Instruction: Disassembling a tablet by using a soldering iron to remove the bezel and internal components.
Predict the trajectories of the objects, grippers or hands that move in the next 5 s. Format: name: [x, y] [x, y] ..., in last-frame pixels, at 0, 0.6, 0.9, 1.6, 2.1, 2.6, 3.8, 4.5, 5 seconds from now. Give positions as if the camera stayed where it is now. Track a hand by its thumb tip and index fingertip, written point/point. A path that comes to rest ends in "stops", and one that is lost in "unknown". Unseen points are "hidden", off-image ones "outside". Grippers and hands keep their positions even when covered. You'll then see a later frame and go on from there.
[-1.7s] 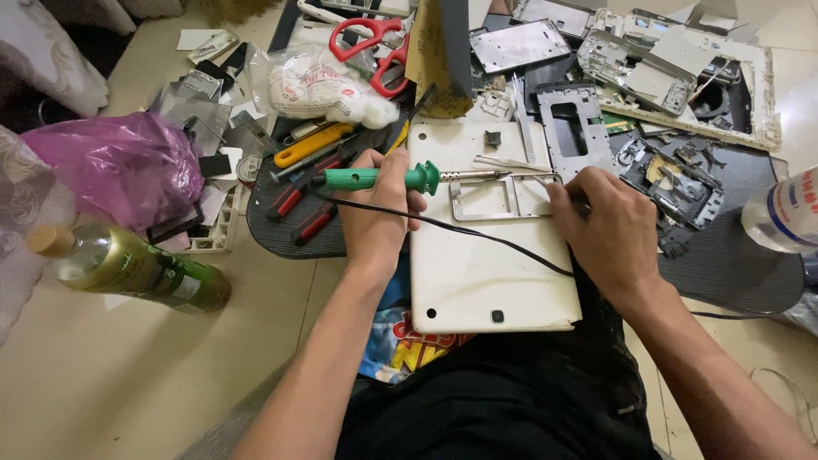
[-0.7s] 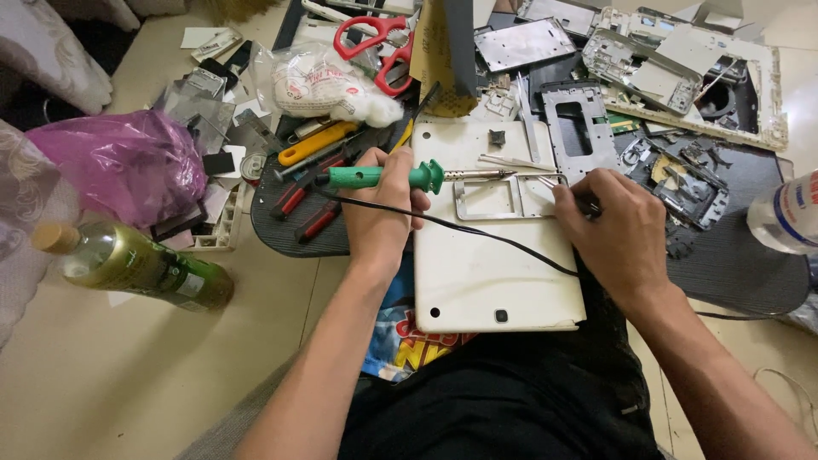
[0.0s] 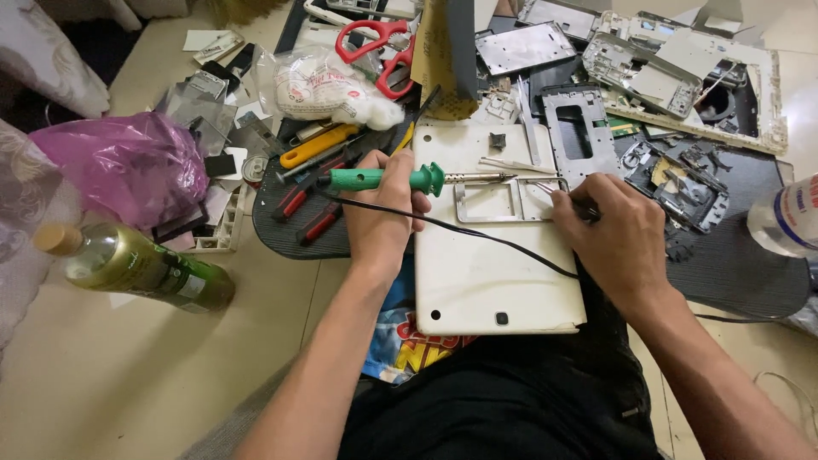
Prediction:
green soldering iron: [427, 179] [426, 179] [428, 178] [424, 168] [459, 156] [447, 144] [394, 153] [416, 174] [411, 170]
metal tweezers: [555, 194] [556, 191] [549, 194] [554, 184] [647, 151] hidden hidden [549, 56] [591, 187]
grey metal plate with cutouts: [579, 133] [579, 133] [579, 133] [579, 133] [579, 133] [606, 114] [447, 158] stops
left hand: [408, 157]/[413, 182] [407, 157]/[412, 181] [408, 156]/[413, 182] [435, 192]/[418, 173] [480, 199]/[478, 173] [446, 202]/[467, 171] [400, 195]/[414, 187] [414, 205]/[403, 178] [394, 198]/[395, 174]
right hand: [557, 192]/[573, 199] [555, 189]/[573, 198] [549, 195]/[567, 201] [520, 226]/[551, 165] [610, 158]/[635, 160] [624, 141]/[635, 129] [462, 127]/[481, 143] [509, 90]/[520, 98] [545, 226]/[578, 189]

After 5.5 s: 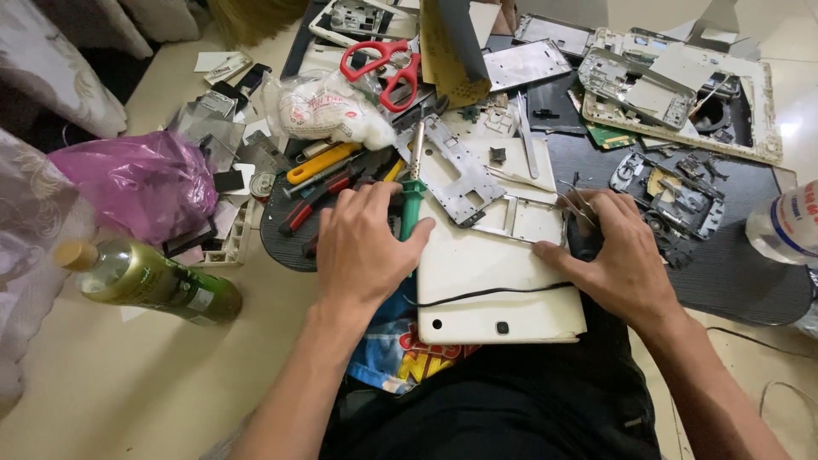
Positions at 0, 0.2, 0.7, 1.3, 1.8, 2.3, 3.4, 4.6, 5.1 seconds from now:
green soldering iron: [414, 188] [412, 187] [344, 112] [391, 182] [401, 194] [401, 200] [406, 179] [423, 180] [447, 193]
metal tweezers: [579, 207] [576, 207] [479, 176] [491, 181] [512, 173] [547, 186] [507, 172] [529, 155] [576, 180]
silver phone bezel frame: [514, 217] [512, 216] [503, 215] [492, 213] [492, 210] [507, 210] [490, 208] [498, 201] [519, 212]
grey metal plate with cutouts: [449, 170] [449, 170] [452, 162] [448, 160] [455, 156] [456, 155] [456, 150] [462, 150] [466, 156]
left hand: [427, 221]/[396, 189] [418, 218]/[398, 189] [347, 153]/[333, 128] [371, 204]/[375, 180] [397, 218]/[385, 189] [403, 228]/[380, 209] [393, 191]/[391, 195] [419, 205]/[405, 177] [439, 193]/[410, 182]
right hand: [536, 251]/[564, 208] [529, 253]/[565, 206] [450, 218]/[493, 196] [459, 221]/[500, 197] [483, 204]/[515, 202] [515, 216]/[555, 217] [479, 191]/[509, 191] [511, 172]/[535, 186] [532, 202]/[568, 206]

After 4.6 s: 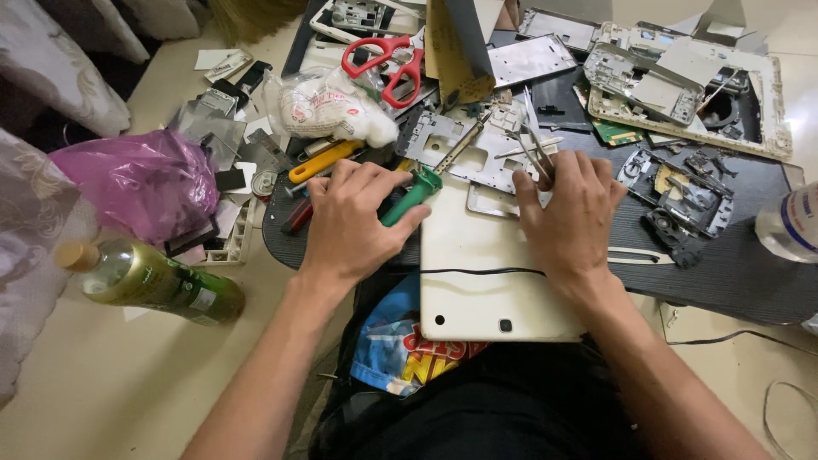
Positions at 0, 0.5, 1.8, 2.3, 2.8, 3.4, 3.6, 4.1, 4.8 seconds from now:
green soldering iron: [427, 180] [451, 193] [451, 193] [451, 193] [453, 194] [471, 194] stops
metal tweezers: [536, 155] [583, 179] [575, 217] [576, 204] [458, 199] [478, 202] [423, 199] [411, 174] [414, 172]
silver phone bezel frame: [504, 202] [525, 213] [525, 213] [525, 213] [538, 220] [610, 198] [594, 195] [602, 196] [602, 196]
yellow and black hand tool: [403, 166] [403, 166] [403, 166] [403, 166] [403, 166] [403, 166] [403, 166] [403, 166] [414, 179]
left hand: [423, 206]/[409, 177] [444, 194]/[414, 182] [578, 222]/[574, 238] [573, 214]/[561, 230] [494, 227]/[443, 228] [496, 224]/[466, 234] [429, 197]/[426, 202] [406, 186]/[402, 194] [412, 193]/[400, 195]
right hand: [517, 172]/[541, 186] [538, 203]/[576, 206] [604, 210]/[592, 201] [615, 194]/[605, 220] [541, 252]/[571, 209] [592, 216]/[643, 203] [574, 216]/[630, 196] [511, 189]/[508, 181] [472, 218]/[498, 244]

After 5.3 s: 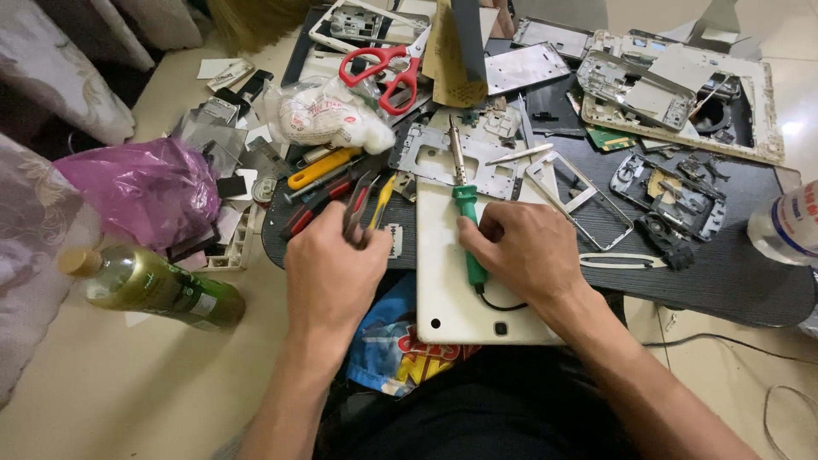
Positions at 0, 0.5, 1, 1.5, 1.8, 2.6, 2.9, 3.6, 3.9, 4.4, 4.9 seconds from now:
metal tweezers: [357, 215] [288, 265] [325, 254] [342, 240] [358, 228] [467, 196] [548, 205] [559, 211] [557, 210] [551, 210] [560, 211]
silver phone bezel frame: [579, 201] [579, 201] [579, 201] [579, 201] [582, 200] [572, 231] [589, 233] [604, 235] stops
yellow and black hand tool: [382, 202] [331, 216] [339, 216] [343, 208] [344, 205] [337, 226] stops
left hand: [371, 234]/[366, 246] [304, 257]/[301, 287] [328, 250]/[323, 273] [336, 236]/[330, 249] [382, 224]/[354, 256] [476, 205]/[468, 202] [536, 206]/[526, 204] [550, 213]/[544, 221] [542, 209]/[535, 219] [528, 207]/[527, 218] [550, 211]/[535, 216]
right hand: [466, 219]/[485, 242] [468, 215]/[488, 233] [463, 205]/[485, 227] [512, 195]/[532, 210] [565, 218]/[608, 187] [573, 252]/[609, 200] [561, 261]/[592, 206] [557, 259]/[582, 221] stops

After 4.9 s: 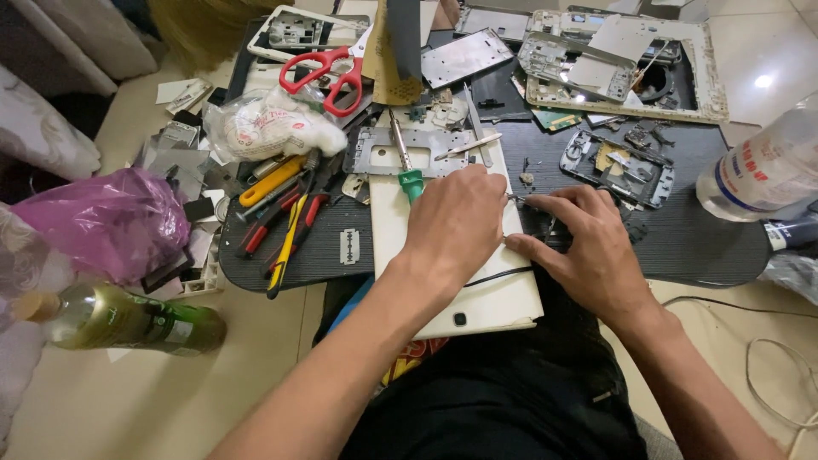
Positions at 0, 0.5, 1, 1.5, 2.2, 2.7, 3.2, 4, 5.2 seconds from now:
left hand: [499, 198]/[486, 204] [482, 193]/[478, 197] [501, 215]/[503, 228] [488, 190]/[490, 195] [487, 189]/[486, 208] [485, 193]/[493, 206] [483, 195]/[487, 207] [480, 188]/[483, 203] [487, 193]/[491, 195]

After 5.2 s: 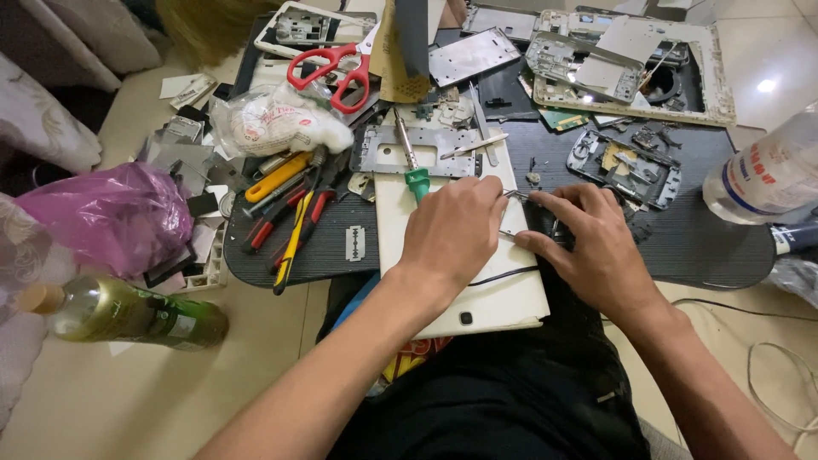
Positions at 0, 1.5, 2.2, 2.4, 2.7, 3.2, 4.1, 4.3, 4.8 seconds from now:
green soldering iron: [417, 178] [417, 178] [417, 178] [417, 178] [417, 178] [417, 178] [418, 182] [422, 173] [398, 175]
silver phone bezel frame: [514, 216] [511, 215] [512, 216] [513, 216] [513, 216] [514, 215] [496, 212] stops
left hand: [494, 193]/[498, 195] [488, 199]/[492, 197] [490, 203]/[497, 203] [491, 204]/[495, 206] [491, 206]/[493, 203] [494, 196]/[490, 210] [438, 221]/[413, 226] [427, 218]/[418, 219] [355, 203]/[360, 213]

